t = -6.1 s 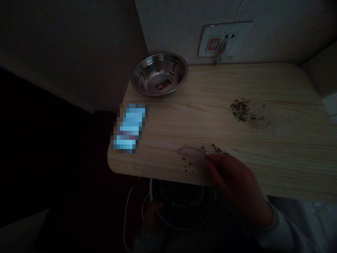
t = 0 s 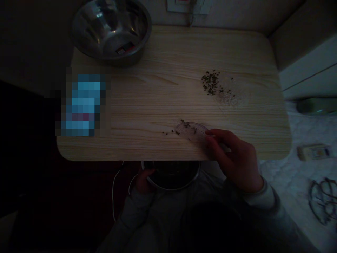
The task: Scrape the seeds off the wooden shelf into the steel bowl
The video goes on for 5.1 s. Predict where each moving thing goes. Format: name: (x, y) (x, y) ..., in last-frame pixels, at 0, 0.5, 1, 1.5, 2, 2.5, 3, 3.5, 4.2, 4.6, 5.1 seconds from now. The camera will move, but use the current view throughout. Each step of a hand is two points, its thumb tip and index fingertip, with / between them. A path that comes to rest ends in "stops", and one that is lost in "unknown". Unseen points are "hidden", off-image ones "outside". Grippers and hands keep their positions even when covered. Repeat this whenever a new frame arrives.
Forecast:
clear plastic protractor: (192, 133) (190, 136) (186, 139) (185, 141) (187, 139) (189, 140) (188, 142) (185, 145) (181, 151) (190, 141) (187, 145)
left hand: (156, 178)/(155, 174) (155, 176)/(152, 172) (155, 175)/(152, 174) (153, 174)/(151, 172) (152, 177)/(149, 173) (153, 180)/(149, 173) (152, 177)/(148, 173) (153, 176)/(149, 173) (153, 176)/(149, 173) (154, 178)/(148, 173) (153, 171)/(151, 170)
right hand: (209, 142)/(206, 135) (206, 144)/(203, 137) (203, 146)/(199, 140) (200, 148)/(195, 142) (203, 145)/(197, 140) (206, 145)/(200, 140) (205, 149)/(200, 144) (202, 151)/(197, 145) (200, 157)/(194, 151) (206, 150)/(202, 143) (204, 153)/(199, 147)

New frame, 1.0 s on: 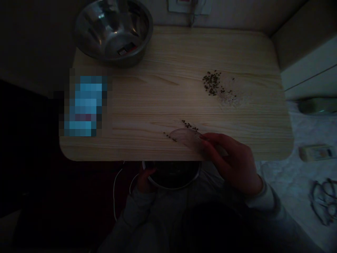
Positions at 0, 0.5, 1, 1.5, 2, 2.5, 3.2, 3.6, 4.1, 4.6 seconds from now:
clear plastic protractor: (187, 139) (185, 141) (187, 139) (189, 140) (189, 142) (186, 145) (182, 151) (190, 142) (188, 146) (183, 151)
right hand: (203, 146)/(199, 140) (201, 148)/(195, 143) (203, 146)/(198, 140) (207, 146)/(201, 141) (206, 150)/(201, 145) (203, 151)/(198, 146) (201, 157)/(195, 151) (207, 150)/(203, 144) (205, 153)/(200, 147) (201, 157)/(195, 153)

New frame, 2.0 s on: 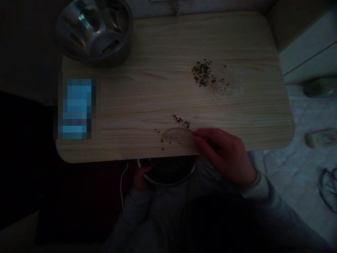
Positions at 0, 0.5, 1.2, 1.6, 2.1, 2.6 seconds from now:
clear plastic protractor: (180, 137) (177, 140) (173, 147) (182, 137) (179, 141) (174, 146)
right hand: (197, 144)/(192, 139) (194, 145)/(189, 140) (192, 151)/(186, 146) (199, 144)/(195, 138) (196, 147)/(191, 141) (192, 152)/(186, 148)

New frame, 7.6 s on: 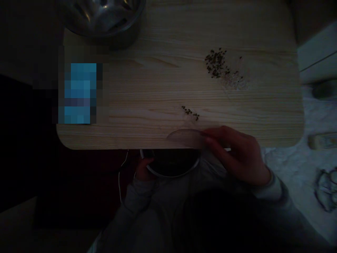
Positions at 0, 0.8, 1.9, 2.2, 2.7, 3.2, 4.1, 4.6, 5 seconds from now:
clear plastic protractor: (186, 138) (217, 115) (217, 114) (213, 117) (212, 127) (222, 129) (183, 136) (171, 119) (167, 144)
steel bowl containing seeds: (170, 155) (180, 165) (168, 168) (173, 164) (187, 164) (185, 163) (183, 165) (180, 165) (179, 167)
small cluster of dark seeds: (191, 113) (191, 113) (191, 113) (191, 113) (189, 115) (189, 115) (187, 115) (184, 112) (184, 111)
left hand: (155, 164)/(152, 161) (161, 160)/(163, 154) (146, 156)/(146, 153) (152, 156)/(151, 150) (164, 157)/(163, 146) (165, 158)/(163, 152) (163, 160)/(163, 151) (160, 160)/(162, 152) (161, 158)/(164, 151)
right hand: (208, 143)/(201, 136) (238, 122)/(232, 116) (238, 120)/(232, 114) (234, 124)/(228, 117) (232, 133)/(225, 125) (242, 137)/(236, 130) (205, 142)/(194, 138) (187, 131)/(180, 126) (181, 157)/(175, 152)

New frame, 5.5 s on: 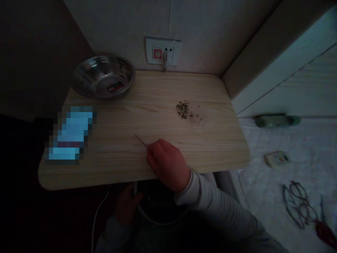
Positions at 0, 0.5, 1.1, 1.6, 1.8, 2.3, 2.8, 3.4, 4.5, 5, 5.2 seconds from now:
clear plastic protractor: (144, 144) (173, 125) (179, 146) (182, 154) (188, 153) (187, 163) (181, 162) (179, 161) (168, 170) (170, 162) (174, 158)
steel bowl containing seeds: (162, 198) (166, 196) (166, 197) (165, 193) (165, 192) (166, 192) (166, 191) (165, 191) (162, 192) stops
small cluster of dark seeds: (165, 143) (165, 143) (165, 145) (162, 150) (163, 149) (163, 149) (162, 148) stops
right hand: (149, 152)/(149, 154) (177, 132)/(177, 133) (191, 148)/(188, 148) (195, 158)/(192, 157) (201, 158)/(198, 157) (200, 166)/(198, 166) (194, 166)/(191, 165) (193, 163)/(190, 162) (183, 170)/(179, 169) (183, 168)/(183, 166) (185, 164)/(186, 165)

